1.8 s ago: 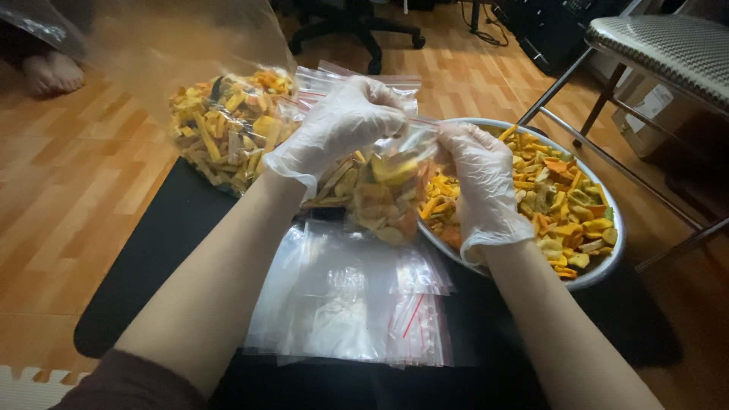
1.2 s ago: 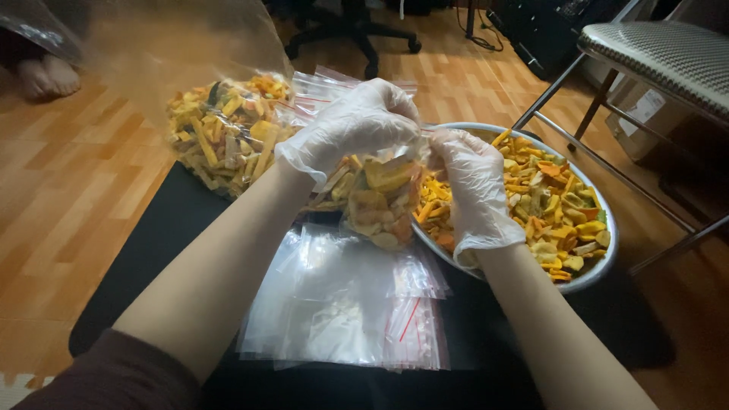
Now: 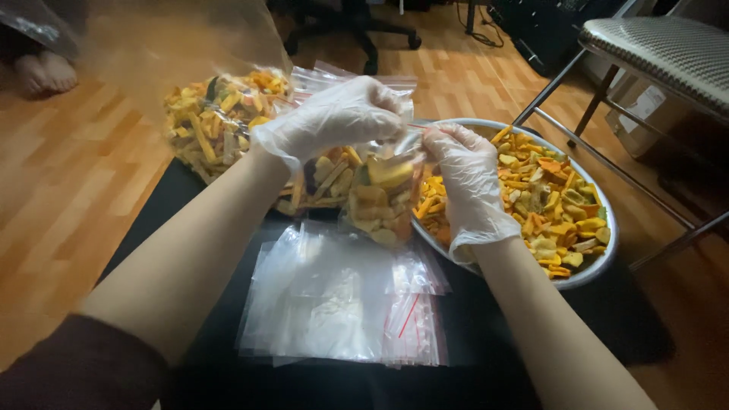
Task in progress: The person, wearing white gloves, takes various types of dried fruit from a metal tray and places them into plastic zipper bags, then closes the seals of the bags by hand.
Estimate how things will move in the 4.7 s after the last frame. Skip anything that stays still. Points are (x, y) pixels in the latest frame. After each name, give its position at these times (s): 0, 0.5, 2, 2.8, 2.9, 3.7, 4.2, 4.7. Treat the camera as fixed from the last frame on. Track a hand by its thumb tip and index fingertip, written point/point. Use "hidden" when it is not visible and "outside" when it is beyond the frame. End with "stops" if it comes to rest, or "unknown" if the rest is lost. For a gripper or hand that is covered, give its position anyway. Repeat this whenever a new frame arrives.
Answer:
clear zipper bag of dried fruit with a large yellow slice: (384, 186) (384, 180) (399, 119) (344, 174) (343, 180) (345, 174) (337, 188) (418, 141)
left hand: (398, 133)/(390, 145) (381, 126)/(390, 128) (392, 158)/(355, 124) (333, 297)/(319, 245) (335, 302)/(319, 248) (344, 269)/(331, 236) (329, 274)/(327, 245) (289, 260)/(301, 232)
right hand: (425, 135)/(422, 135) (421, 135)/(418, 134) (386, 145)/(402, 123) (328, 183)/(342, 171) (319, 188)/(333, 176) (355, 192)/(359, 163) (367, 179)/(377, 171) (427, 145)/(442, 146)

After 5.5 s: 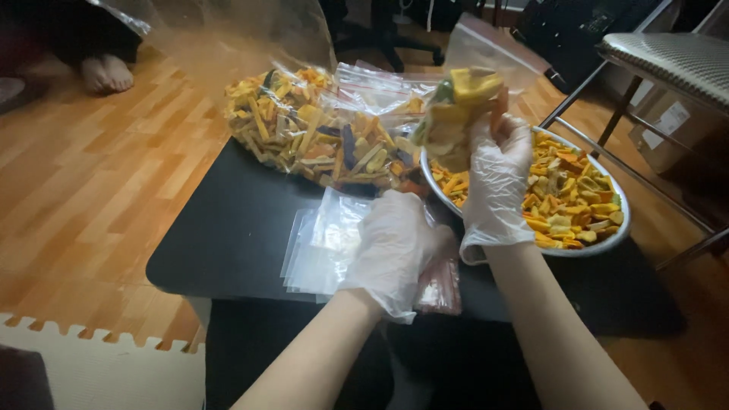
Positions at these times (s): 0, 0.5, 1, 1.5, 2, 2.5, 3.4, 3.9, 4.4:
clear zipper bag of dried fruit with a large yellow slice: (470, 100) (371, 146) (388, 171) stops
clear zipper bag with red seal line: (382, 245) (382, 244) (376, 217) (384, 185) (392, 117) (424, 122) (449, 137) (450, 140) (448, 143)
left hand: (474, 239)/(418, 216) (461, 222)/(432, 220) (381, 189)/(379, 201) (373, 142)/(380, 150) (391, 85)/(396, 96) (437, 99)/(446, 111) (457, 91)/(457, 97) (463, 95)/(457, 100) (455, 100)/(450, 105)
right hand: (482, 107)/(487, 114) (385, 162)/(391, 153) (425, 123)/(431, 139) (411, 160)/(417, 157) (445, 101)/(450, 99) (443, 97)/(448, 100) (463, 99)/(466, 102) (463, 99)/(466, 99) (459, 105)/(462, 105)

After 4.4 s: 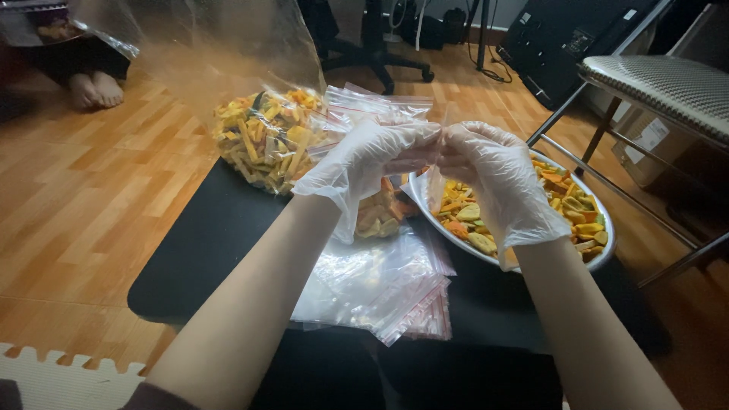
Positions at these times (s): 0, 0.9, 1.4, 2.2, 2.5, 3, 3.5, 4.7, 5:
left hand: (438, 128)/(434, 132) (443, 138)/(437, 140) (446, 142)/(442, 141) (454, 138)/(447, 143) (450, 140)/(440, 144) (453, 141)/(441, 142) (454, 138)/(449, 144) (427, 130)/(423, 141) (449, 135)/(438, 139)
right hand: (442, 133)/(445, 134) (444, 131)/(443, 138) (448, 132)/(447, 143) (455, 119)/(450, 143) (452, 126)/(448, 145) (448, 133)/(449, 142) (448, 140)/(449, 141) (454, 149)/(458, 156) (505, 93)/(458, 127)

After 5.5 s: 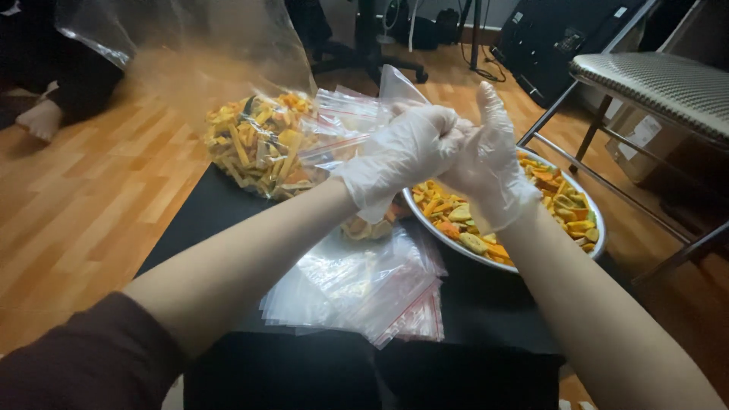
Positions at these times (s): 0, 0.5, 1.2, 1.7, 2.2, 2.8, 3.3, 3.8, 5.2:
clear zipper bag with red seal line: (416, 114) (420, 116) (431, 104) (426, 93) (414, 116) (414, 113) (407, 105) (409, 122) (411, 151)
left hand: (461, 137)/(452, 152) (432, 139)/(430, 135) (438, 134)/(439, 128) (447, 144)/(450, 134) (424, 163)/(431, 148) (429, 166)/(438, 145) (424, 171)/(433, 144) (375, 90)/(373, 106) (426, 188)/(424, 105)
right hand: (485, 77)/(413, 103) (456, 112)/(409, 92) (435, 116)/(431, 96) (434, 113)/(422, 105) (422, 96)/(399, 107) (416, 92)/(405, 98) (406, 116)/(398, 109) (429, 119)/(401, 107) (442, 183)/(448, 152)

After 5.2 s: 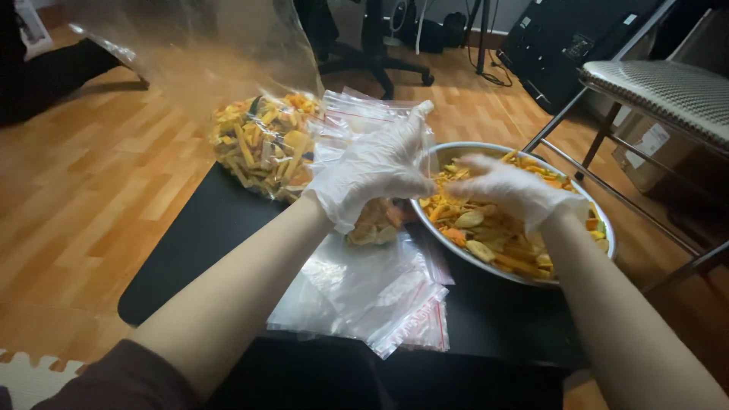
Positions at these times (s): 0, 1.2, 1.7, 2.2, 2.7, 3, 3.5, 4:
clear zipper bag with red seal line: (415, 157) (420, 159) (424, 158) (415, 132) (419, 152) (420, 151) (437, 158) (427, 166)
handful of dried fruit pieces: (461, 194) (454, 131) (452, 147) hidden hidden hidden hidden hidden
handful of dried fruit pieces: hidden hidden hidden hidden (449, 201) (469, 158) (469, 113) (486, 76)
left hand: (430, 196)/(430, 109) (467, 132)/(453, 130) (453, 111)/(462, 129) (433, 90)/(447, 93) (464, 132)/(430, 105) (461, 103)/(437, 123) (462, 98)/(455, 119) (395, 75)/(476, 115)
right hand: (446, 190)/(453, 158) (433, 136)/(435, 126) (434, 123)/(434, 138) (463, 150)/(455, 147) (427, 222)/(429, 189) (451, 170)/(453, 147) (453, 114)/(453, 107) (476, 75)/(469, 67)

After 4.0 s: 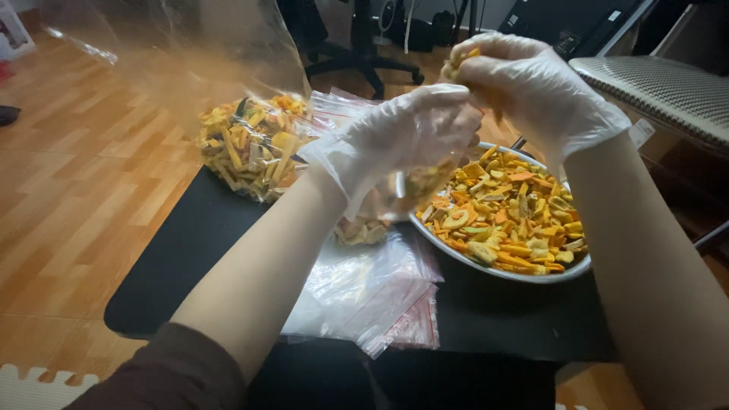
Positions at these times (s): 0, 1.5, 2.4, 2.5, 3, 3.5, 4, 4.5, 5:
clear zipper bag with red seal line: (415, 165) (380, 198) (395, 193) (394, 193) (391, 191) (389, 189) (390, 190) stops
handful of dried fruit pieces: hidden (427, 192) (442, 127) (440, 130) (408, 166) hidden hidden hidden hidden
handful of dried fruit pieces: hidden hidden hidden hidden hidden (434, 206) (439, 179) (459, 87) (442, 128)
left hand: (380, 75)/(462, 114) (386, 116)/(421, 145) (430, 125)/(443, 141) (427, 126)/(445, 142) (420, 118)/(447, 130) (392, 100)/(435, 122) (402, 102)/(427, 130) (432, 116)/(453, 140) (437, 123)/(452, 140)
right hand: (460, 73)/(452, 66) (418, 234)/(412, 185) (424, 131)/(412, 127) (424, 123)/(411, 133) (439, 86)/(413, 103) (428, 226)/(413, 186) (429, 207)/(416, 186) (443, 113)/(436, 93) (429, 109)/(419, 107)

